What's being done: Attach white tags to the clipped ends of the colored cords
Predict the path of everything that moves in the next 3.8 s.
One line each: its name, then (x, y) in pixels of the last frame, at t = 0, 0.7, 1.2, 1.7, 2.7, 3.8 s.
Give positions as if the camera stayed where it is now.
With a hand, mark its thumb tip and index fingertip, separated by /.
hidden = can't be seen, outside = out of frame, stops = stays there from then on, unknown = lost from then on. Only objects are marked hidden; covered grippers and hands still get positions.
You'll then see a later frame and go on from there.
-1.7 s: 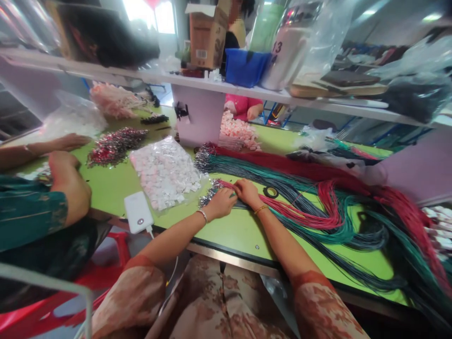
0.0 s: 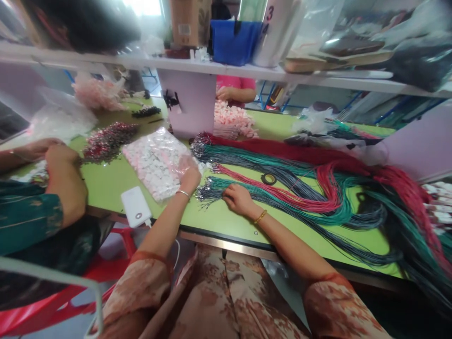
small white plastic tag: hidden hidden hidden (208, 169) (214, 177) (214, 186)
left hand: (196, 168)/(191, 157) (197, 172)/(197, 169) (201, 174)/(204, 174) (208, 168)/(208, 165) (214, 176)/(214, 174) (217, 184)/(214, 185)
right hand: (224, 198)/(224, 199) (227, 196)/(227, 199) (212, 197)/(213, 198) (218, 177)/(222, 179) (223, 183)/(224, 185) (233, 179)/(233, 183)

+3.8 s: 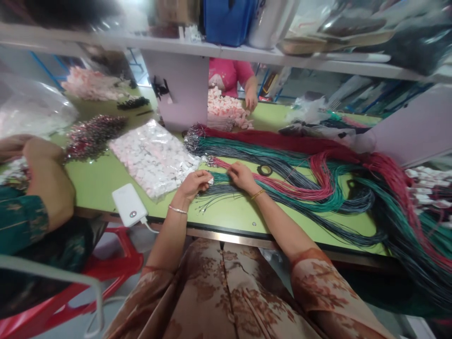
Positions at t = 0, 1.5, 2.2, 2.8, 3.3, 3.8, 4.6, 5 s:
small white plastic tag: (210, 180) (212, 174) (212, 176) (211, 175) (214, 175) (215, 176) (228, 193) (238, 252)
left hand: (213, 178)/(211, 179) (214, 171)/(213, 170) (214, 173)/(213, 173) (213, 171)/(212, 171) (215, 172)/(215, 172) (215, 172)/(214, 173) (233, 198)/(231, 197) (236, 206)/(238, 206)
right hand: (229, 172)/(230, 175) (216, 176)/(220, 182) (223, 160)/(223, 162) (210, 160)/(213, 163) (222, 174)/(223, 176) (223, 178)/(222, 181) (228, 173)/(228, 178) (214, 204)/(214, 204)

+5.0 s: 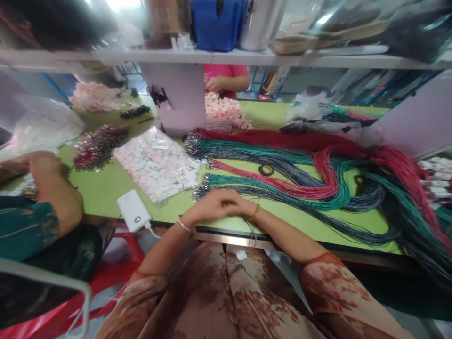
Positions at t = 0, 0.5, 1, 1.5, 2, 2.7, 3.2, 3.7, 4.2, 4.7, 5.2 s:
small white plastic tag: hidden hidden hidden (212, 173) (213, 178) (216, 182) (215, 184) (212, 191) stops
left hand: (237, 209)/(239, 209) (206, 164)/(207, 161) (206, 168)/(207, 165) (211, 170)/(210, 168) (213, 179)/(212, 176) (218, 181)/(214, 180) (217, 183)/(213, 182) (213, 191)/(211, 189) (214, 188)/(213, 186) stops
right hand: (216, 207)/(216, 207) (223, 194)/(227, 195) (223, 175)/(225, 177) (223, 179)/(224, 181) (223, 184)/(223, 185) (219, 184)/(222, 189) (218, 187)/(221, 191) (228, 186)/(225, 187) (230, 171)/(230, 173) (213, 179)/(217, 179) (222, 170)/(225, 172)

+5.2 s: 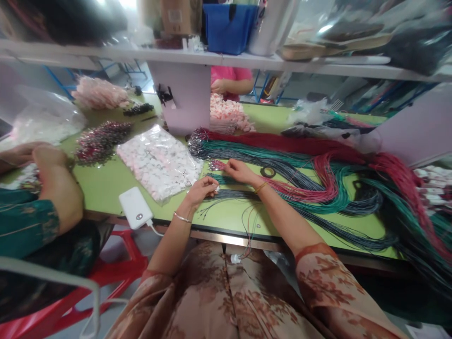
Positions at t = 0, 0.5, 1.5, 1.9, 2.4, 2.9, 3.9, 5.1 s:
left hand: (219, 186)/(217, 185) (217, 182)/(215, 181) (220, 181)/(219, 178) (218, 180)/(217, 177) (217, 180)/(216, 178) (216, 179)/(211, 177) (217, 179)/(215, 179) (222, 189)/(224, 188)
right hand: (226, 169)/(229, 172) (211, 168)/(213, 170) (221, 181)/(226, 187) (224, 168)/(226, 171) (231, 166)/(230, 168) (211, 165)/(212, 168) (225, 186)/(226, 187) (261, 170)/(263, 167)

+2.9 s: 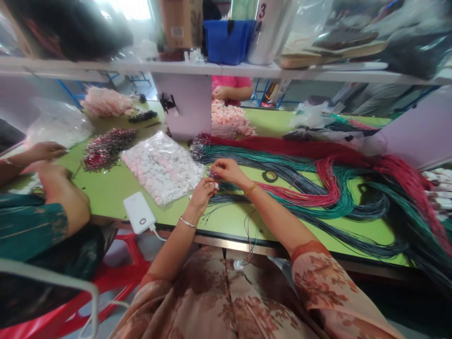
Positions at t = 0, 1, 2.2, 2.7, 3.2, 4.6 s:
black tape roll: (270, 176) (270, 176) (267, 172) (229, 197) (233, 199) (236, 192)
left hand: (217, 184)/(213, 181) (219, 184)/(217, 184) (224, 193)/(225, 192) (227, 188)/(225, 190) (232, 194)/(228, 196) (229, 193)/(227, 194)
right hand: (213, 170)/(214, 172) (227, 190)/(227, 191) (263, 174)/(265, 171) (234, 202)/(237, 201) (235, 199)/(238, 198) (235, 202)/(239, 191)

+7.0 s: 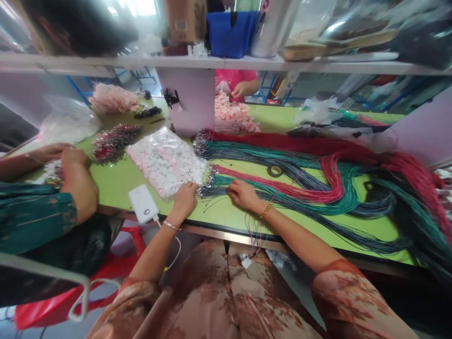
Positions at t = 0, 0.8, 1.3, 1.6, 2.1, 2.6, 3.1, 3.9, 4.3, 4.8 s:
small white plastic tag: hidden (191, 172) (197, 176) (198, 172) (207, 176) (208, 177) (211, 180) (212, 188) (213, 187) (213, 184)
left hand: (193, 192)/(198, 191) (191, 168)/(188, 171) (197, 173)/(196, 174) (197, 170)/(195, 171) (206, 176)/(205, 175) (206, 176)/(206, 176) (211, 178)/(209, 179) (213, 186)/(212, 185) (214, 184)/(213, 184) (214, 182)/(212, 181)
right hand: (230, 193)/(229, 194) (233, 191)/(234, 194) (216, 194)/(218, 197) (221, 186)/(226, 187) (211, 180)/(213, 183) (216, 182)/(216, 183) (214, 184)/(217, 188) (229, 181)/(229, 182) (231, 178)/(232, 180) (213, 173)/(216, 176)

